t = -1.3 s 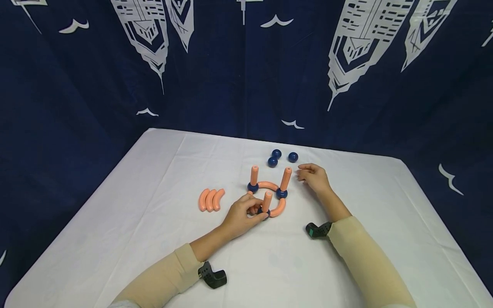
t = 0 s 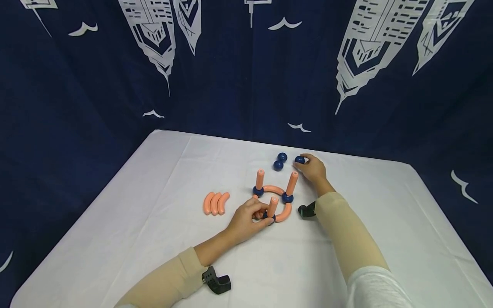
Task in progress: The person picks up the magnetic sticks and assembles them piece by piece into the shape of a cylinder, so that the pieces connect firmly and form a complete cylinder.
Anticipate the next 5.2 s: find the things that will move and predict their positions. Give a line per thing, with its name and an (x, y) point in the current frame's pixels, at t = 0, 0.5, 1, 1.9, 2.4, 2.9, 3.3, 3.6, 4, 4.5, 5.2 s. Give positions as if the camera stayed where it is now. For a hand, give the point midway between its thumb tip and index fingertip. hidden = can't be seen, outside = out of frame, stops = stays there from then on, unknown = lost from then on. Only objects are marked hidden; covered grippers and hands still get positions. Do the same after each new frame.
blue magnetic ball: (300, 161) (304, 163) (306, 167) (311, 170) (308, 171) (293, 181) (282, 190) (278, 194) stops
right hand: (304, 159) (310, 163) (312, 165) (314, 170) (311, 171) (297, 180) (284, 190) (281, 194) (280, 195) (285, 200) (293, 192)

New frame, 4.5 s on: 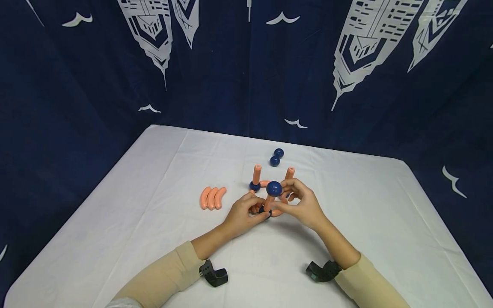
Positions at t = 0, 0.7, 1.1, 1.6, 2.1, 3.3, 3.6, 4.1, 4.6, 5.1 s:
blue magnetic ball: (273, 189) (273, 189) (274, 189) (271, 186) (262, 176) (257, 163) (258, 161) (260, 159) stops
left hand: (273, 211) (274, 211) (275, 213) (271, 210) (263, 200) (259, 192) (259, 191) (259, 190) (258, 192) (260, 197)
right hand: (282, 195) (290, 187) (284, 188) (286, 189) (289, 193) (282, 214) (277, 216) (270, 218) (267, 216) (287, 209)

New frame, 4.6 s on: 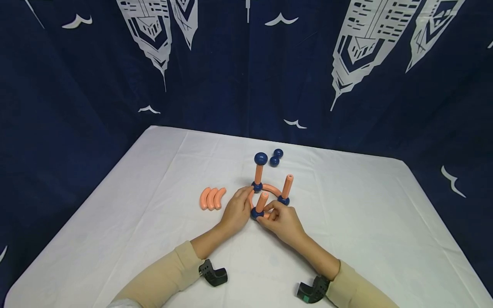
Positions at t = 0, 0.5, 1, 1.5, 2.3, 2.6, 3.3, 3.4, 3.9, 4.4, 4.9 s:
blue magnetic ball: (274, 162) (274, 162) (274, 162) (274, 162) (272, 162) (274, 164) (284, 168) (285, 168) (294, 167) (294, 166) (280, 177)
left hand: (257, 192) (260, 197) (269, 208) stops
right hand: (267, 217) (286, 209) (302, 188) (292, 170) (278, 162) (278, 164) (289, 168) (291, 168) (298, 166) (298, 166) (285, 179)

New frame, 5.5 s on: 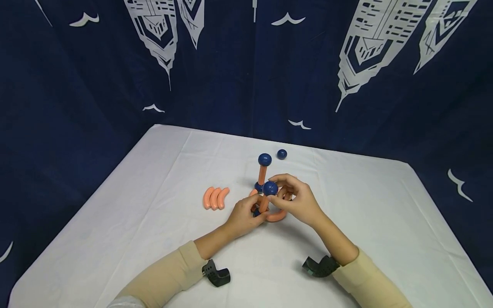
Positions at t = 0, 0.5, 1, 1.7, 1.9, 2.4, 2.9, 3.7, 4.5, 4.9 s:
blue magnetic ball: (270, 188) (266, 190) (264, 191) (264, 190) (265, 190) (264, 189) (261, 183) stops
left hand: (274, 211) (271, 212) (271, 212) (271, 212) (273, 212) (274, 208) (270, 205) (268, 204) (244, 197) (231, 194)
right hand: (275, 190) (271, 192) (272, 193) (298, 205) (293, 200) (289, 200) stops

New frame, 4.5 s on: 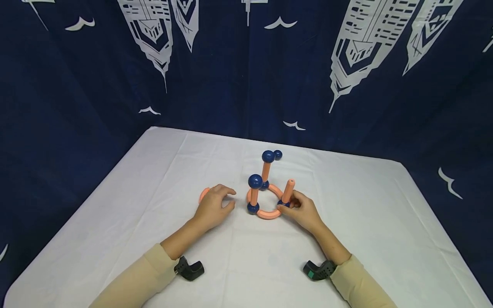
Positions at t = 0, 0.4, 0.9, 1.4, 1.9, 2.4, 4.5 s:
curved peach magnetic stick: (219, 196) (220, 196) (223, 197) (224, 195) (225, 186) (235, 169) (253, 163)
left hand: (240, 198) (227, 195) (229, 199) (233, 194) (233, 185) (244, 167) (264, 160)

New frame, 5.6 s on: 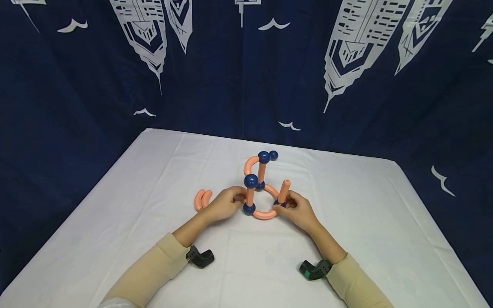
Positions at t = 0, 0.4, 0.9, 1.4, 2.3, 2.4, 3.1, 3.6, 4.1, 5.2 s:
blue magnetic ball: (263, 157) (264, 158) (264, 157) (270, 154) (274, 156) stops
blue magnetic ball: (250, 181) (251, 181) (250, 181) (246, 170) (244, 162) stops
curved peach magnetic stick: (249, 163) (249, 164) (249, 163) (253, 155) (258, 152) stops
left hand: (251, 199) (258, 208) (257, 205) (251, 197) (246, 190) stops
right hand: (281, 203) (281, 203) (281, 203) (279, 206) (276, 210) (277, 211) (291, 186) (288, 164) (283, 155) (280, 157)

